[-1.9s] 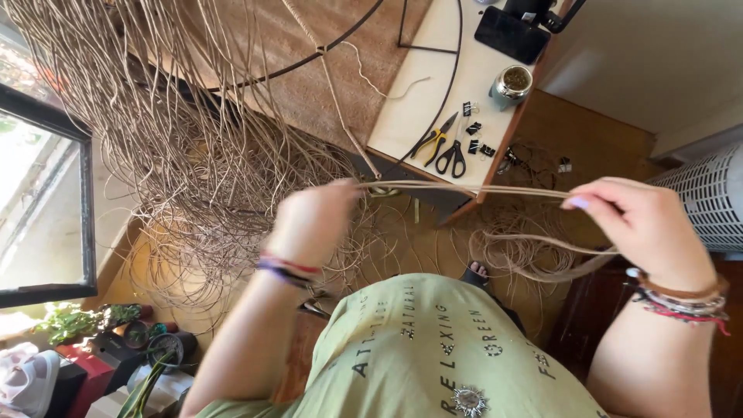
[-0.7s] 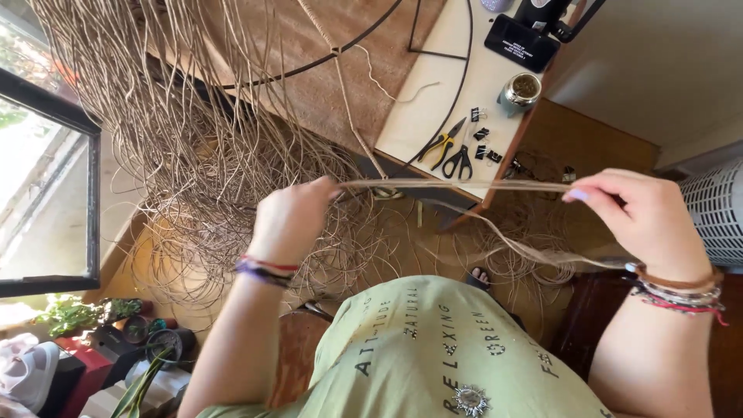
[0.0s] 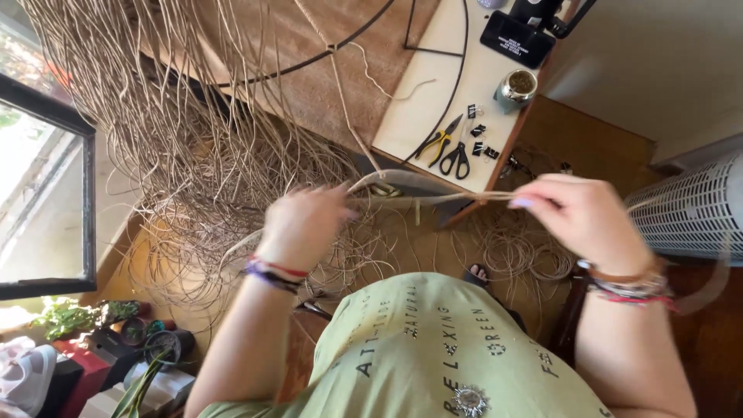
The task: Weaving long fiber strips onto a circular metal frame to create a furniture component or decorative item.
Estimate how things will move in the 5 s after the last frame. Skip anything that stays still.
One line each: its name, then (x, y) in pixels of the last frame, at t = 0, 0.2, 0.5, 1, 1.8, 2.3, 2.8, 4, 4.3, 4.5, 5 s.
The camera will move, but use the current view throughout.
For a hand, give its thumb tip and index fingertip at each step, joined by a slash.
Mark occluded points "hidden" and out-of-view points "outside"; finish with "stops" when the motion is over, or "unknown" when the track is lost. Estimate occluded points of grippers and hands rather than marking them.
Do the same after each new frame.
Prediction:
long tan fiber cord: (447, 199) (470, 218) (442, 194) (447, 208) (425, 210) (411, 203) (395, 175) outside outside outside outside
left hand: (320, 233)/(358, 201) (473, 239)/(469, 169) (326, 204)/(341, 202) (384, 220)/(410, 208) (398, 211)/(401, 214) (382, 196)/(384, 194) (365, 171)/(368, 165) outside outside outside outside
right hand: (520, 202)/(510, 202) (462, 213)/(457, 213) (540, 201)/(531, 208) (493, 217)/(485, 218) (482, 192)/(465, 180) (433, 214)/(440, 224) (418, 186)/(421, 198) outside outside outside outside

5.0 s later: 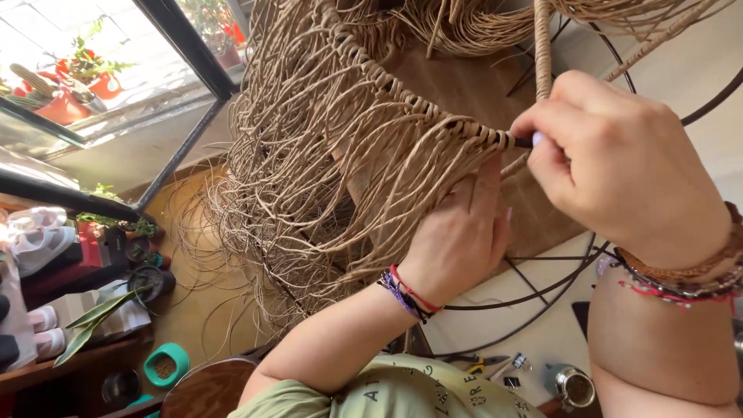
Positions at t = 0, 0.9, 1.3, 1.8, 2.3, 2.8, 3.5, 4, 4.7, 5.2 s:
long tan fiber cord: (447, 130) (439, 128) (445, 135) (535, 152) (533, 189) (536, 205) (514, 225) (526, 229) (530, 228) (534, 233)
left hand: (512, 213)/(495, 155) (513, 214)/(503, 162) (512, 218)/(493, 163) (503, 199)/(494, 170) (496, 258)/(504, 245) (503, 292)/(495, 292) (475, 347)/(464, 349) (419, 224)/(414, 177) (382, 367)/(383, 334) (501, 296)/(530, 272)
right hand: (548, 136)/(525, 133) (529, 161)/(527, 147) (523, 168)/(523, 149) (530, 172)/(554, 137) (539, 231)/(504, 221) (532, 263)/(509, 237) (482, 261)/(489, 268) (512, 276)/(496, 290) (507, 265)/(490, 274) (522, 275)/(494, 274)

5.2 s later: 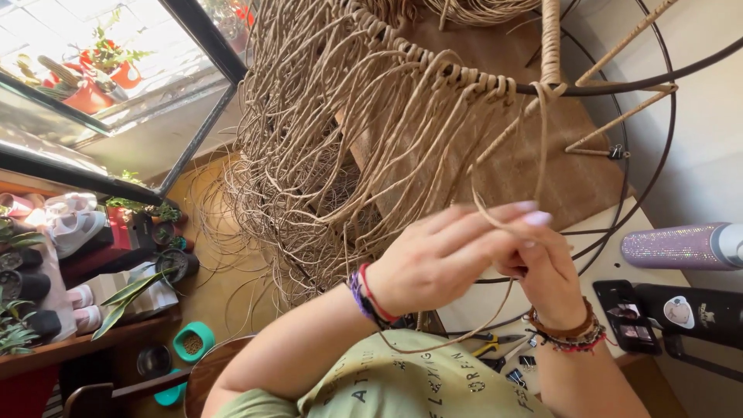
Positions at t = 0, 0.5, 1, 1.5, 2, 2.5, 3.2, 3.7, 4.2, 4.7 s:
long tan fiber cord: (539, 192) (518, 158) (521, 169) (498, 177) (507, 198) (507, 190) (511, 181) (500, 180) (503, 181) (506, 185)
left hand: (500, 254)/(531, 229) (540, 239)/(547, 231) (513, 222)/(486, 195) (468, 246)/(459, 263) (472, 282)/(464, 282) (466, 255)/(459, 256) (486, 258)/(494, 262) (484, 256)/(503, 264) (486, 255)/(496, 253) (488, 305)/(504, 289)
right hand: (528, 239)/(499, 240) (540, 241)/(513, 265) (517, 240)/(506, 283) (463, 246)/(478, 253) (472, 257)/(476, 249) (489, 231)/(485, 240) (498, 214)/(493, 228) (485, 210)/(480, 229) (486, 209)/(479, 222) (494, 212)/(485, 224)

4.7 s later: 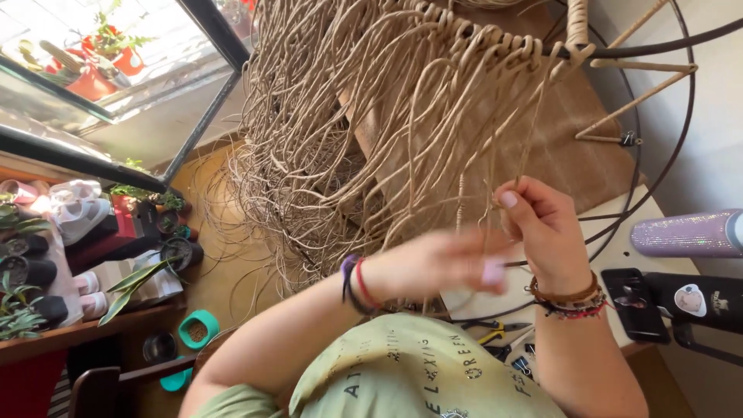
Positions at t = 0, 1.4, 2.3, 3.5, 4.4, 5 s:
left hand: (500, 284)/(515, 269) (481, 196)/(494, 226) (480, 227)/(477, 256) (481, 206)/(487, 238) (477, 268)/(473, 277) (490, 201)/(505, 210)
right hand: (505, 191)/(496, 205) (505, 189)/(499, 211) (499, 191)/(493, 208) (502, 185)/(496, 203) (500, 183)/(494, 199) (500, 176)/(501, 202)

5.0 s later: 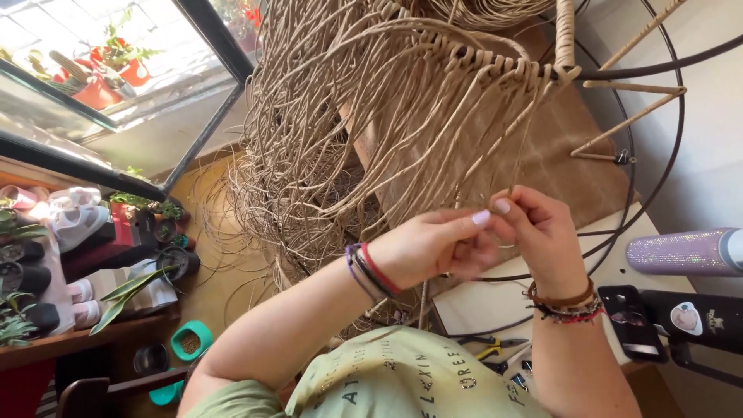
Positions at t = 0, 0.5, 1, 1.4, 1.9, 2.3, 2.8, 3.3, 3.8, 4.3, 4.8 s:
long tan fiber cord: (513, 174) (508, 172) (509, 175) (510, 173) (480, 194) (501, 155) (523, 149) (555, 133) (477, 126) (534, 120) (561, 63)
left hand: (486, 218)/(501, 227) (482, 259)/(473, 254) (429, 325)/(413, 315) (470, 256)/(485, 271) (461, 189)/(461, 214) (467, 115)/(471, 162) (460, 153)/(490, 153) (557, 128)/(591, 60) outside/(527, 11) (562, 21)/(559, 22) outside
right hand: (496, 194)/(497, 219) (495, 199)/(495, 219) (497, 198)/(492, 214) (494, 197)/(491, 216) (504, 214)/(490, 218) (528, 206)/(517, 212) (543, 200)/(488, 204) (539, 182)/(482, 214) (527, 188)/(527, 223) (536, 153)/(508, 173) (529, 152)/(520, 200)

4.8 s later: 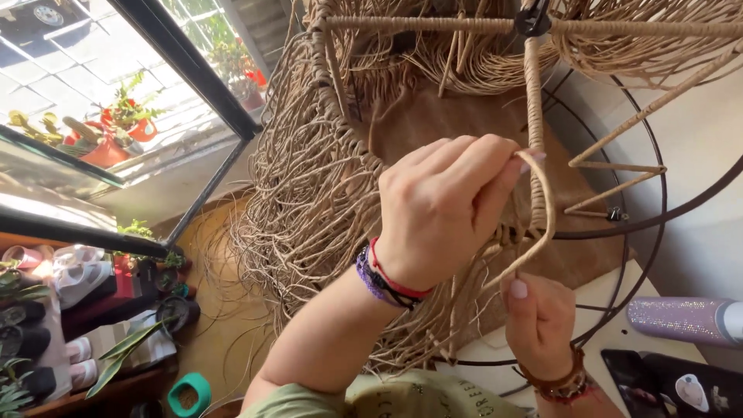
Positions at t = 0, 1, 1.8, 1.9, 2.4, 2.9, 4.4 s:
long tan fiber cord: (546, 215) (485, 286) (448, 255) (448, 255) (448, 255) hidden hidden
left hand: (525, 156)/(506, 172) (541, 239)/(527, 224) (357, 279)/(411, 258) (331, 287)/(381, 271) (383, 360)/(397, 338) outside outside
right hand: (521, 280)/(517, 318) (457, 302)/(467, 329) (422, 383)/(413, 355) (428, 356)/(417, 332) (420, 353)/(429, 297) outside outside

